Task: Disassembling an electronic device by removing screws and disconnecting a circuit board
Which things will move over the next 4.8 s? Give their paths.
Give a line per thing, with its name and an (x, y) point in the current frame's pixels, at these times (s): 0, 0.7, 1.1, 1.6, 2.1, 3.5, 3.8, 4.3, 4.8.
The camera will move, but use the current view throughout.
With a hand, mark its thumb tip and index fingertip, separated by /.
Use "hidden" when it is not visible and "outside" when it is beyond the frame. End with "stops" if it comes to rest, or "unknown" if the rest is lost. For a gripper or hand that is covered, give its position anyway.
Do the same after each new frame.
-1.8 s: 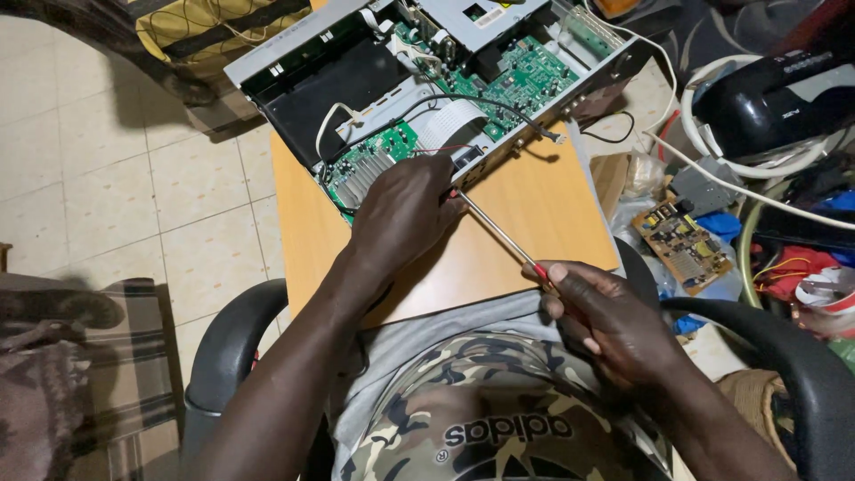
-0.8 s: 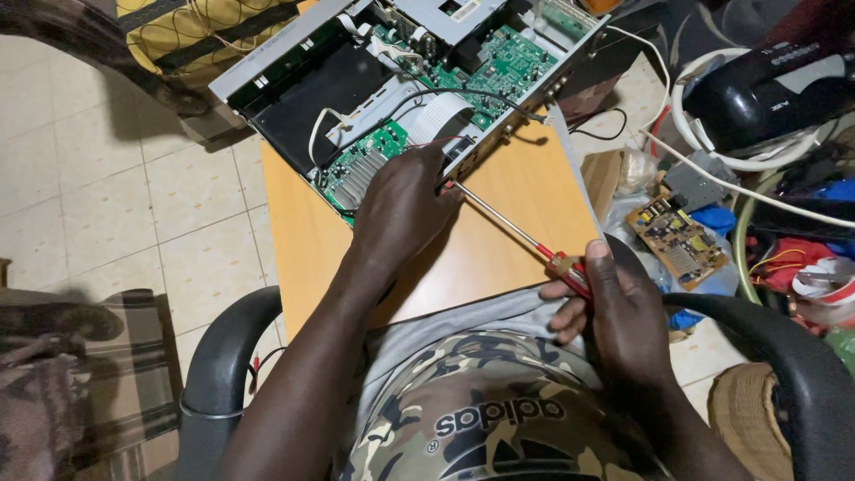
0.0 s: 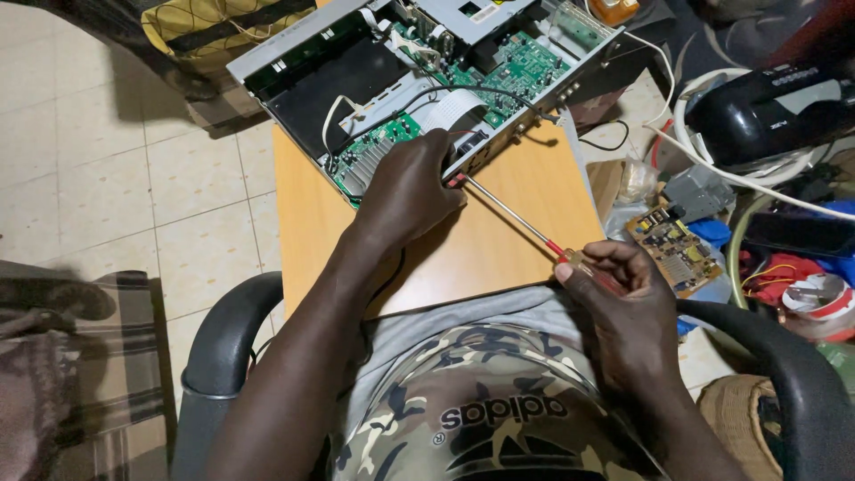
red-handled screwdriver: (545, 239) (551, 231) (565, 234) (572, 230) (574, 232) stops
left hand: (464, 196)/(448, 162) (459, 135)/(451, 163) (469, 150)/(465, 170) (472, 152)/(459, 174) (474, 152)/(460, 179) (461, 139)/(449, 188) (455, 131)/(455, 188) (449, 130)/(461, 183) (438, 126)/(468, 165)
right hand: (553, 267)/(586, 249) (573, 251)/(590, 238) (573, 255)/(607, 240) (600, 264)/(628, 243) (600, 257)/(618, 239) (602, 268)/(628, 247) (614, 260)/(614, 247) (610, 266)/(625, 255) (598, 268)/(611, 248)

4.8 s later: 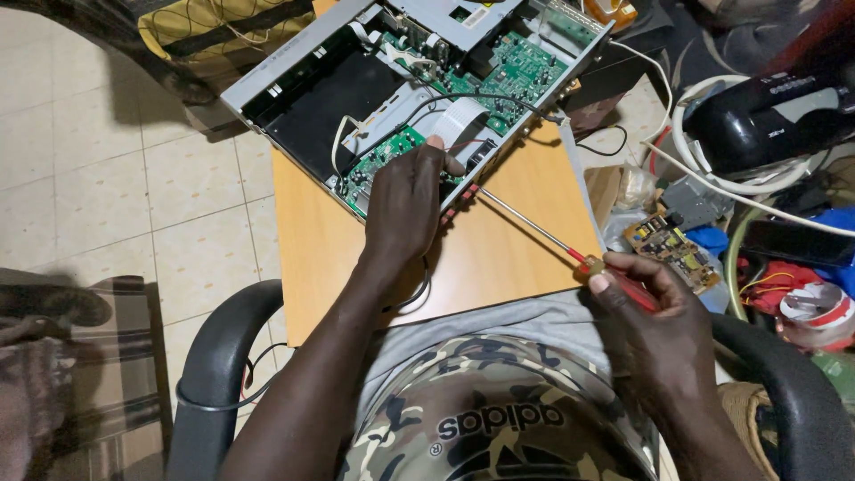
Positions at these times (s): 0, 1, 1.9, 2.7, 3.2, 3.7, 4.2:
red-handled screwdriver: (569, 250) (564, 252) (551, 272) (544, 268) (544, 259) (550, 259) (552, 262)
left hand: (434, 140)/(464, 177) (428, 135)/(429, 176) (430, 136)/(433, 175) (426, 135)/(434, 176) (441, 142)/(441, 187) (436, 137)/(428, 180) (440, 137)/(430, 184)
right hand: (595, 281)/(608, 261) (606, 281)/(605, 264) (586, 300)/(571, 291) (596, 285)/(581, 318) (559, 292)/(579, 269) (579, 286)/(592, 278) (582, 292)/(594, 283)

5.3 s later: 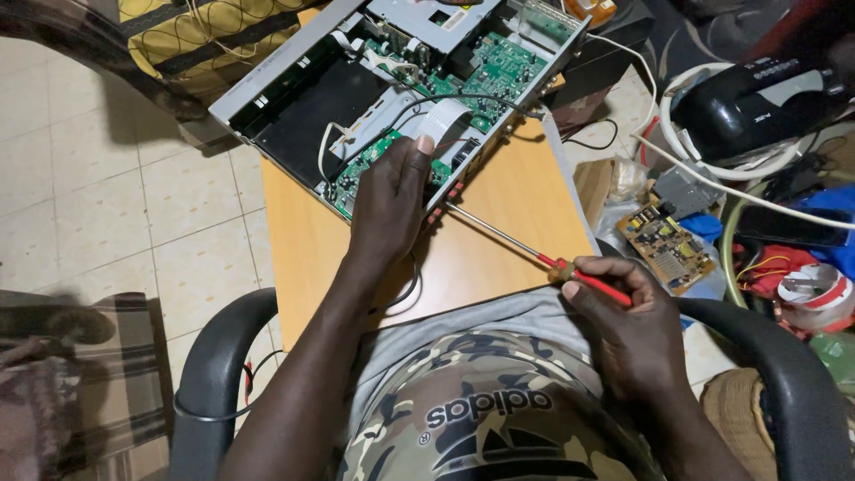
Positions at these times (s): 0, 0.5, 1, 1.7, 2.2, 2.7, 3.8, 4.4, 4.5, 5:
open silver DVD player with circuit boards: (397, 86) (396, 85) (398, 86) (407, 83) (412, 82) stops
left hand: (426, 142)/(419, 184) (421, 137)/(427, 181) (423, 137)/(427, 183) (427, 136)/(429, 181) stops
right hand: (568, 290)/(589, 271) (570, 281)/(595, 256) (572, 272)/(580, 261) (572, 281)/(593, 260) (567, 281)/(583, 261) (566, 279)/(561, 269) (542, 300)/(568, 261) (556, 293)/(573, 270) (554, 292)/(570, 270) (560, 278)/(561, 269)

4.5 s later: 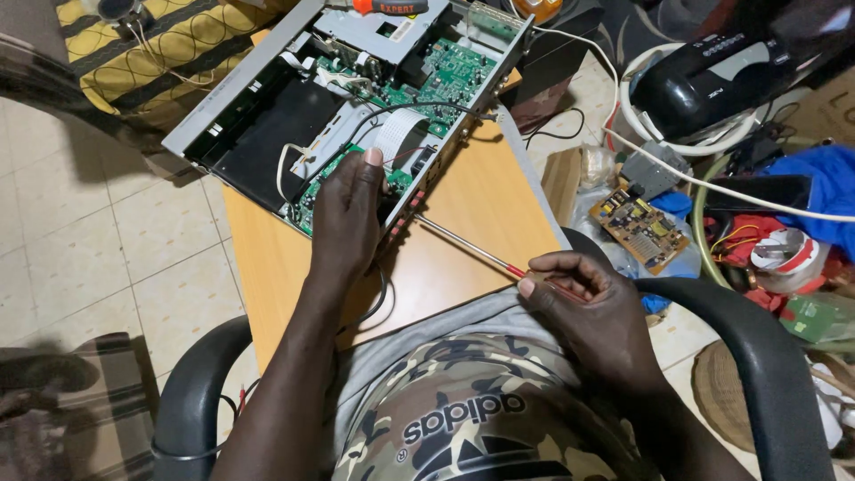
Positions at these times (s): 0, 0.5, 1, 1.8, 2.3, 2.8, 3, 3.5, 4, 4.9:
red-handled screwdriver: (506, 266) (506, 264) (506, 264) (504, 266) (513, 254) (509, 261) (504, 268) (519, 260) (475, 233) (512, 289)
left hand: (370, 149)/(388, 189) (370, 150)/(386, 193) (373, 150)/(385, 193) (372, 149)/(385, 193) (372, 150)/(385, 194) (374, 152)/(386, 193) (375, 149)/(387, 192) (369, 148)/(391, 187) (351, 150)/(389, 196) (369, 148)/(375, 189)
right hand: (518, 291)/(533, 267) (524, 276)/(526, 267) (533, 268)/(530, 272) (533, 268)/(530, 275) (531, 276)/(563, 243) (517, 296)/(539, 261) (526, 278)/(524, 265) (519, 308)/(534, 269) (487, 272)/(504, 234) (538, 306)/(527, 298)

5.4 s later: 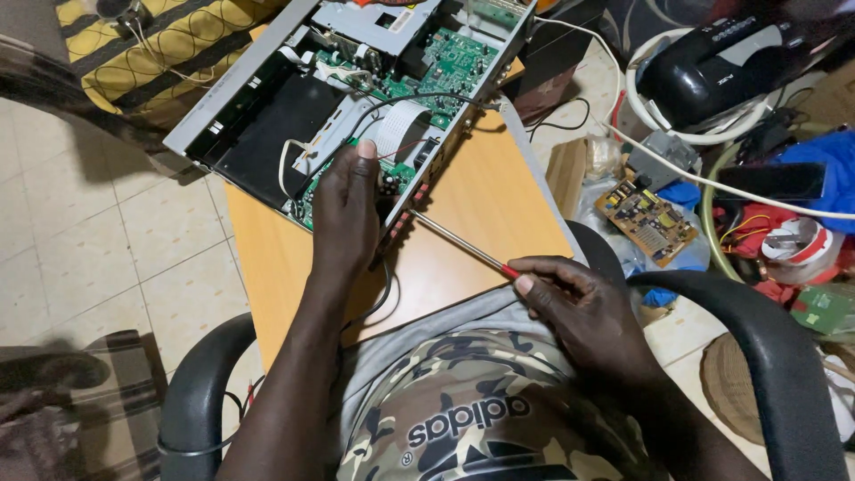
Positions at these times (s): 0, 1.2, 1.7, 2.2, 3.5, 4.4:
red-handled screwdriver: (502, 267) (494, 275) (491, 267) (502, 258) (515, 244) (521, 226)
left hand: (364, 143)/(380, 187) (365, 147)/(382, 187) (371, 145)/(386, 187) (373, 150)/(384, 191) (374, 138)/(387, 173) (375, 128)/(391, 166)
right hand: (523, 284)/(514, 267) (512, 297)/(506, 278) (513, 271)/(498, 284) (513, 279)/(511, 250) (539, 267)/(569, 240) (559, 245)/(571, 230)

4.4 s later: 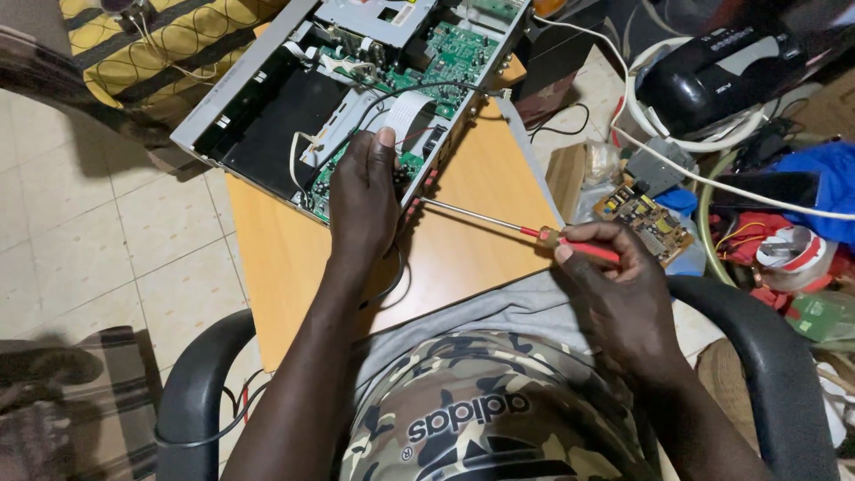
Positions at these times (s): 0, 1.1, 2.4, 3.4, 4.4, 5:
red-handled screwdriver: (521, 228) (518, 237) (518, 242) (515, 249) (519, 242) (533, 221)
left hand: (379, 128)/(393, 166) (381, 129)/(393, 168) (379, 128)/(396, 164) (379, 130)/(400, 155) (377, 133)/(399, 138) (374, 123)/(400, 177)
right hand: (559, 248)/(571, 233) (550, 262)/(566, 252) (570, 240)/(552, 250) (574, 238)/(545, 257) (563, 252)/(560, 253) (569, 255)/(587, 233)

